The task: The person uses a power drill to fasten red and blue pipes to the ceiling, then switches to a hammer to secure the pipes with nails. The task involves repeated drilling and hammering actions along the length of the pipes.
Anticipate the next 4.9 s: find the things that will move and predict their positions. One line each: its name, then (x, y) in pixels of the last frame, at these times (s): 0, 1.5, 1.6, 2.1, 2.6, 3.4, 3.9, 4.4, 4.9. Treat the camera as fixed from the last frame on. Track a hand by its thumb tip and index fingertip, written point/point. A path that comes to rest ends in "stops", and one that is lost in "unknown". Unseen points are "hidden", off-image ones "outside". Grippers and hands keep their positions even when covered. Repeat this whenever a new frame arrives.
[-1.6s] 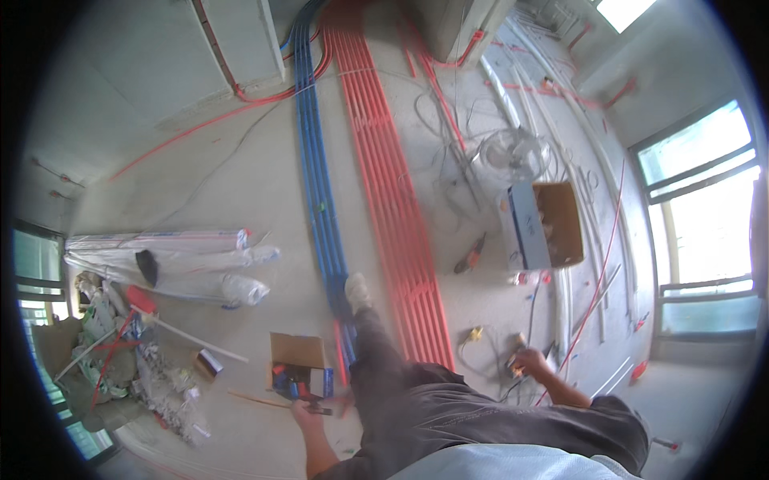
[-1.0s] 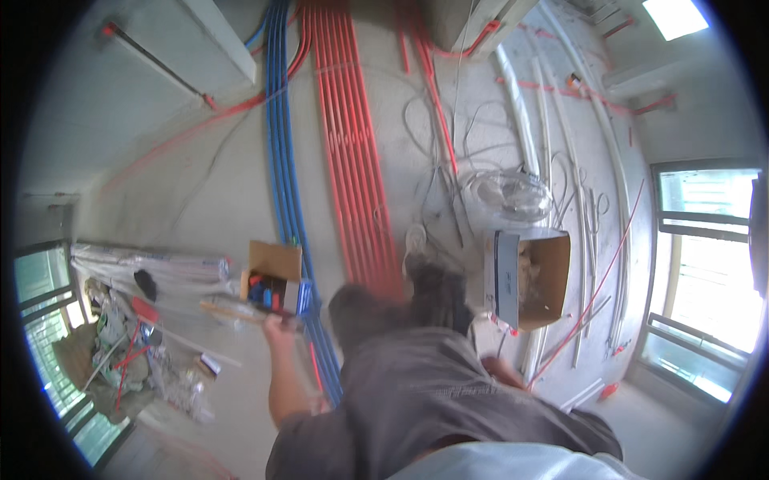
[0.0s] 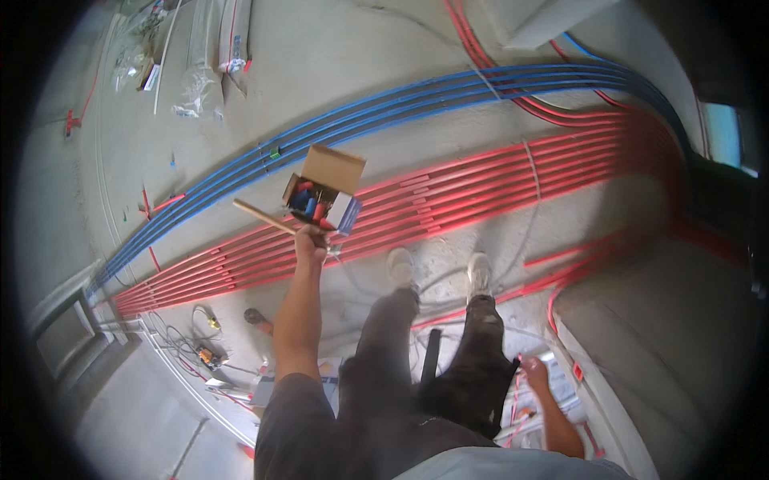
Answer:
small open blue-and-white cardboard box of fittings: (324, 194) (342, 128) stops
wooden-handled hammer: (284, 227) (391, 169) (432, 175) (528, 226) (532, 233) stops
block of green plastic wall plugs: hidden (391, 160) (439, 170) (483, 211) (487, 223) (479, 222) (478, 219) (478, 204) (393, 159)
left hand: (310, 229)/(310, 231) (357, 163)/(357, 152) (406, 166)/(407, 156) (477, 217)/(476, 209) (479, 227)/(477, 219) (469, 224)/(468, 215) (468, 220)/(466, 209) (463, 201)/(462, 193) (380, 149)/(371, 142)
right hand: (520, 361)/(522, 359) (418, 162)/(415, 150) (427, 176)/(420, 170) (511, 252)/(509, 248) (488, 223)/(484, 216) (474, 213)/(466, 212) (470, 212)/(466, 206) (471, 184)/(461, 188) (432, 142)/(432, 141)

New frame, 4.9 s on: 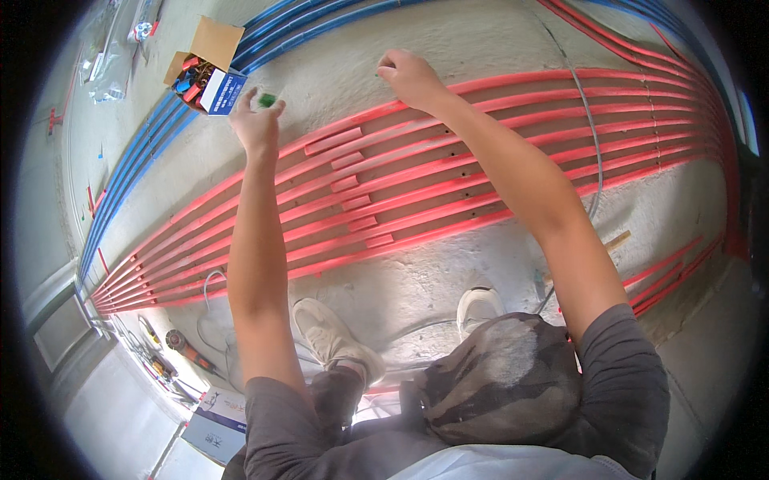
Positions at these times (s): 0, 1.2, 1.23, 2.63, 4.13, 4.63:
wooden-handled hammer: (601, 251) (557, 287) (554, 284) (508, 259) (533, 235) (528, 234)
left hand: (279, 97)/(267, 88) (462, 218)/(465, 214) (463, 219)/(465, 215) (459, 219)/(457, 199) (390, 100)/(396, 88) (459, 197)/(460, 191)
right hand: (380, 73)/(382, 73) (563, 304)/(564, 289) (555, 305)/(556, 290) (514, 281)/(518, 271) (521, 262)/(527, 262) (517, 266)/(524, 265)

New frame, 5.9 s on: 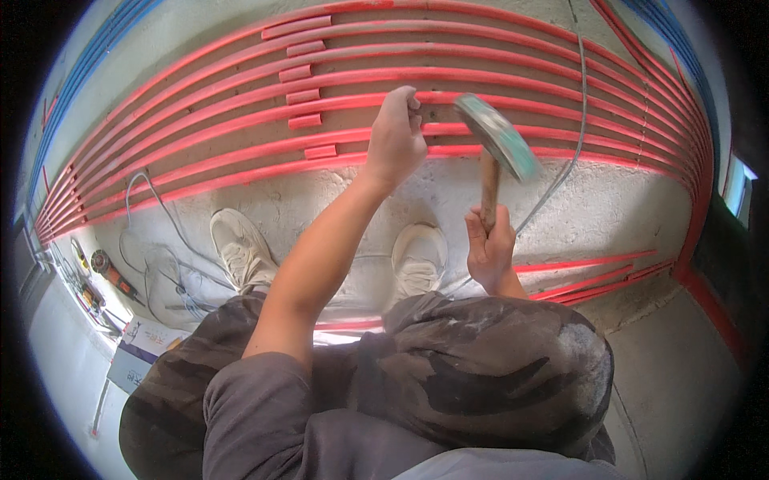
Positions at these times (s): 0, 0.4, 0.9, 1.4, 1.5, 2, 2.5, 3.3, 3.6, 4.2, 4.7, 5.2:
wooden-handled hammer: (490, 186) (487, 158) (498, 149) (488, 148) (486, 148) (485, 146) (467, 140) (461, 131) (513, 114) (486, 124) (484, 120) (459, 113)
single green wall plug: hidden hidden outside outside outside outside outside outside outside (409, 44) (423, 67) hidden
left hand: (413, 117)/(415, 93) (413, 98)/(415, 84) outside (390, 25)/(403, 16) (418, 75)/(429, 68) (428, 87)/(441, 68) (429, 92)/(445, 54) (411, 83)/(409, 56) outside (413, 34)/(421, 31) (416, 64)/(433, 53) (417, 61)/(444, 24)
right hand: (466, 212)/(473, 206) (476, 194)/(480, 196) (487, 185)/(489, 194) (475, 183)/(484, 189) (474, 184)/(482, 190) (473, 185)/(481, 189) (467, 188)/(476, 188) (461, 180)/(471, 181) (497, 152)/(498, 162) (474, 163)/(483, 170) (473, 162)/(481, 168) (459, 163)/(469, 161)

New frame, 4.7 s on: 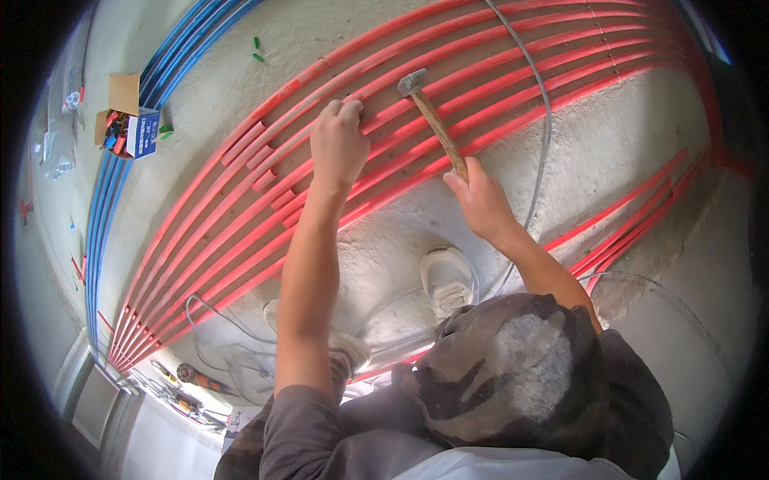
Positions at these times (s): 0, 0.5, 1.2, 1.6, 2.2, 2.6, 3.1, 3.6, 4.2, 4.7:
wooden-handled hammer: (440, 131) (411, 140) (427, 130) (434, 128) (419, 129) (422, 105) (421, 113) (402, 117) (393, 113) (402, 103)
single green wall plug: (258, 58) (258, 58) (258, 58) (258, 58) (258, 58) (256, 56) (333, 112) (349, 94) hidden hidden
left hand: (352, 120)/(359, 102) (352, 116)/(350, 71) (352, 121)/(333, 79) (347, 126)/(312, 91) (335, 112)/(321, 85) (260, 53)/(251, 57) (341, 101)/(342, 94) (344, 95)/(342, 68) (332, 104)/(314, 83) (328, 99)/(316, 84)
right hand: (449, 177)/(462, 176) (434, 186)/(445, 177) (437, 188)/(451, 173) (434, 182)/(447, 174) (436, 172)/(450, 169) (432, 146)/(448, 149) (430, 156)/(447, 158) (421, 165)/(437, 158) (418, 159)/(433, 152) (420, 152)/(436, 147)

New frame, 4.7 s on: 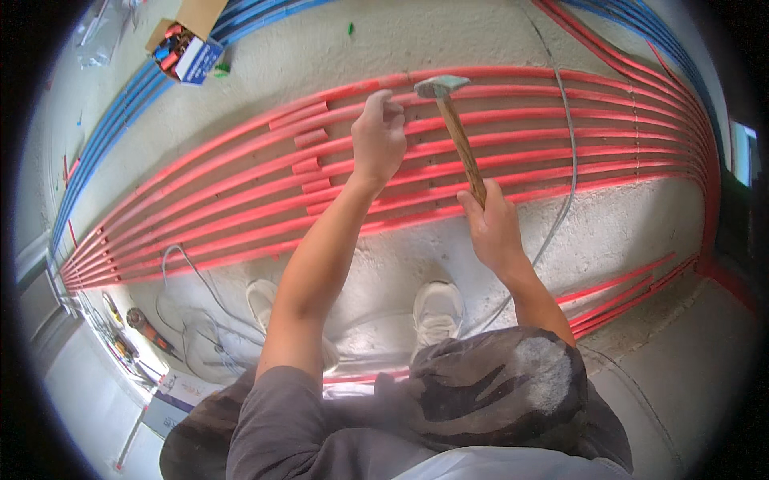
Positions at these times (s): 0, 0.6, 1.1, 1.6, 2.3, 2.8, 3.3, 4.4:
wooden-handled hammer: (461, 143) (470, 134) (468, 133) (461, 131) (455, 133) (452, 133) (455, 122) (467, 136)
single green wall plug: (351, 29) (379, 60) (404, 91) (398, 92) (403, 94) hidden hidden hidden
left hand: (393, 111)/(389, 93) (366, 48)/(371, 38) (400, 91)/(403, 72) (392, 93)/(392, 89) (400, 89)/(406, 82) (404, 88)/(408, 76) (398, 89)/(405, 67) (325, 61)/(325, 43)
right hand: (462, 191)/(474, 191) (468, 174)/(481, 182) (464, 172)/(477, 181) (459, 174)/(470, 179) (456, 172)/(468, 178) (450, 172)/(461, 178) (456, 169)/(470, 172) (466, 172)/(472, 175)

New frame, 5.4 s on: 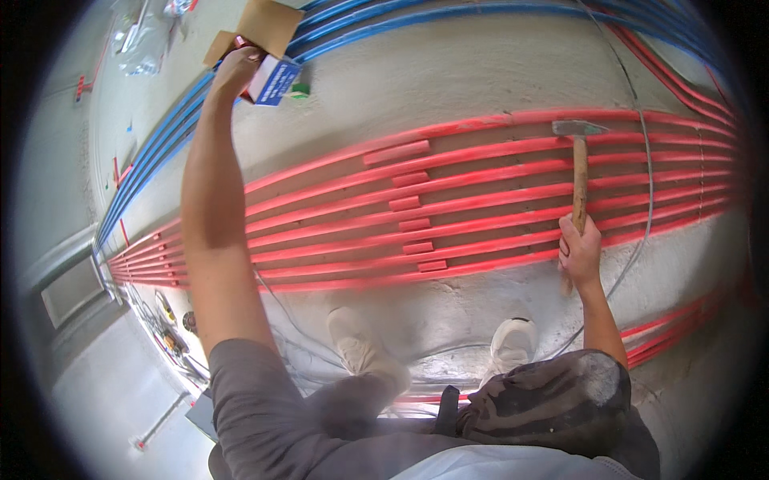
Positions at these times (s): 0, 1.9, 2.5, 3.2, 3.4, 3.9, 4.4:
wooden-handled hammer: (579, 190) (575, 188) (577, 187) (577, 189) (571, 187) (564, 201) (562, 217)
bunch of short copper wire ties: hidden hidden (215, 137) (228, 149) (215, 136) (225, 163) (251, 162)
left hand: (244, 63)/(249, 61) (231, 66)/(227, 63) (200, 130)/(198, 134) (224, 145)/(221, 151) (224, 151)/(215, 164) (210, 171)/(205, 160) (488, 148)/(489, 143)
right hand: (556, 218)/(559, 222) (562, 216)/(562, 222) (565, 214)/(564, 222) (562, 216)/(563, 222) (558, 216)/(561, 221) (551, 237)/(552, 239) (550, 259)/(552, 258)

